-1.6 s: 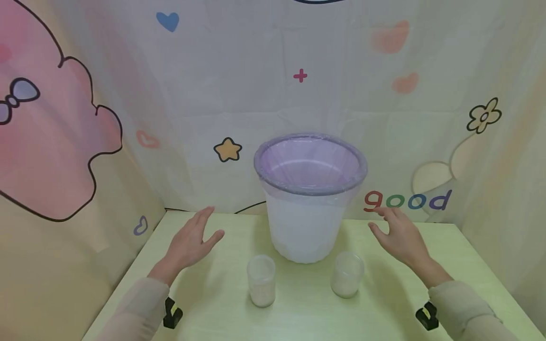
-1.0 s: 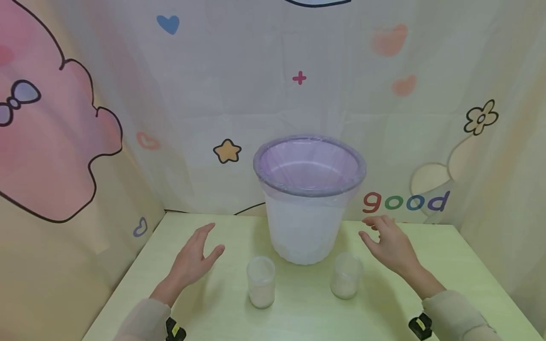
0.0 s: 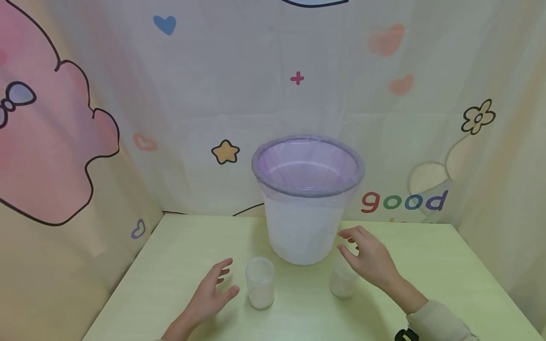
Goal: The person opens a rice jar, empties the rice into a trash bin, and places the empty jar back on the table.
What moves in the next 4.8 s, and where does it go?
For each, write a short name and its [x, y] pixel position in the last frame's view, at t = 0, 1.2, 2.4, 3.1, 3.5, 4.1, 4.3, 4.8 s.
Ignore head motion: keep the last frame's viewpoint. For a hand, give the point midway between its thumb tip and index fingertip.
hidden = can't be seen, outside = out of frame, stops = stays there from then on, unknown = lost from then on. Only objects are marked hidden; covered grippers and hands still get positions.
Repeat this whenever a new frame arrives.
translucent plastic rice jar: [260, 284] [260, 284] [273, 285] [286, 288] [291, 292] [297, 294] stops
round translucent jar lid: [260, 270] [259, 270] [273, 270] [288, 273] [295, 275] [301, 276] [302, 275] [304, 279]
left hand: [240, 266] [261, 275] [274, 277] [287, 280] [294, 282] [300, 286] stops
right hand: [337, 237] [313, 243] [303, 249] [294, 260] [292, 263] [292, 269] [293, 270] [295, 274]

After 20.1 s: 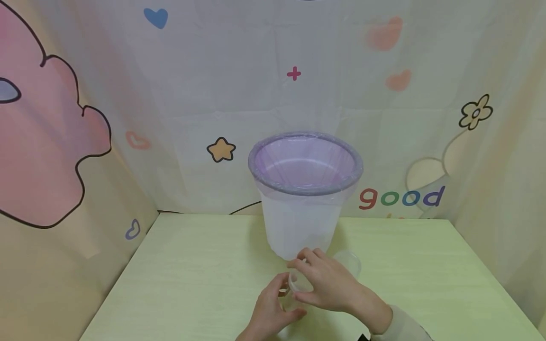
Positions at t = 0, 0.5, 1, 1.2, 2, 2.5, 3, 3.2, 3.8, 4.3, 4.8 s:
translucent plastic rice jar: [297, 296] [296, 296] [295, 296] [296, 295] [295, 295] [294, 295] [291, 291] [287, 288] [270, 284] [261, 281] [257, 280]
round translucent jar lid: [303, 280] [302, 281] [301, 281] [301, 280] [301, 280] [300, 281] [298, 274] [300, 273] [301, 275] [299, 284] [299, 292]
left hand: [300, 284] [300, 284] [300, 284] [300, 283] [299, 284] [298, 283] [294, 281] [290, 281] [273, 278] [264, 275] [260, 274]
right hand: [292, 274] [293, 277] [291, 277] [290, 273] [291, 274] [292, 277] [291, 269] [293, 267] [293, 268] [291, 279] [290, 286]

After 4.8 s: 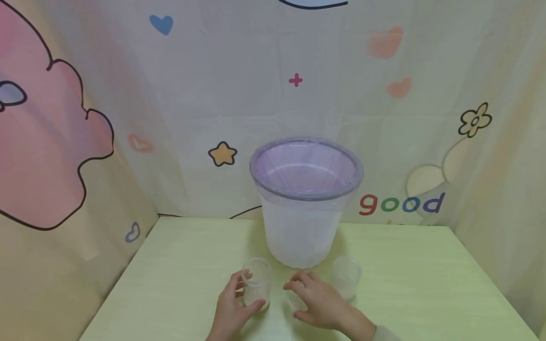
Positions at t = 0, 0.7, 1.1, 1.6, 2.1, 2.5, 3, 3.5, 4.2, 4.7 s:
right hand: [290, 291] [292, 295] [292, 296] [291, 299] [290, 299] [288, 293] [289, 284] [290, 272] [288, 251] [287, 237]

